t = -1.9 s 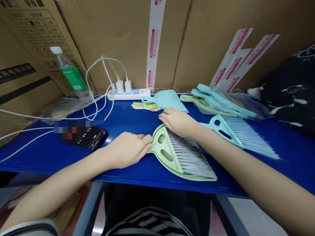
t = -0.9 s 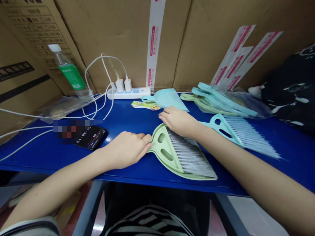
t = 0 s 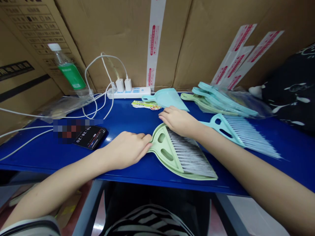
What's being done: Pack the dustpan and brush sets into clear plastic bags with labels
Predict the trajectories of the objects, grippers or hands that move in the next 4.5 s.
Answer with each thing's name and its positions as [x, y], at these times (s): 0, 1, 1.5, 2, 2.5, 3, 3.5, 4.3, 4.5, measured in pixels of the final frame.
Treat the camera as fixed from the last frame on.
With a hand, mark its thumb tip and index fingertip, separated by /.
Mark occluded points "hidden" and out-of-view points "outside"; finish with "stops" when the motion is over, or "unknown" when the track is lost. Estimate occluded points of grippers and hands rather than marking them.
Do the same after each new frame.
colorful printed paper label: [147, 106] [147, 106] [147, 106] [147, 106] [147, 106] [147, 106] [147, 106] [169, 120] [184, 129]
right hand: [158, 118]/[160, 119] [158, 118]/[160, 119] [158, 118]/[160, 119] [158, 118]/[160, 120] [166, 124]/[163, 126] [171, 108]/[165, 105] [157, 110]/[154, 109] [180, 124]/[185, 129] [188, 139]/[192, 146]

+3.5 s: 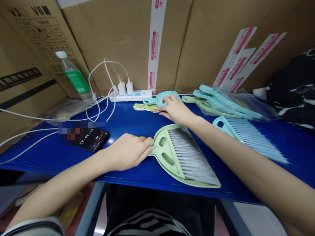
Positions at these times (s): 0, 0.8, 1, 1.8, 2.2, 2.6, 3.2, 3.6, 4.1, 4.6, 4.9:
colorful printed paper label: [149, 109] [169, 124] [184, 132] [190, 145] [193, 155] [195, 157] [194, 156] [195, 156] [194, 156] [195, 157] [196, 159]
right hand: [158, 113]/[156, 111] [181, 127]/[186, 132] [189, 142]/[193, 149] [192, 157]/[171, 123] [195, 164]/[182, 145] [191, 162]/[184, 143] [190, 156]/[189, 142] [183, 147]/[184, 139] [178, 127]/[177, 130] stops

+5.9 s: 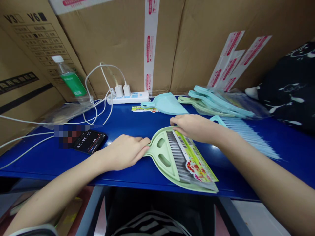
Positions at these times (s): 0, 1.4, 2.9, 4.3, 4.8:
colorful printed paper label: [195, 158] [200, 157] stops

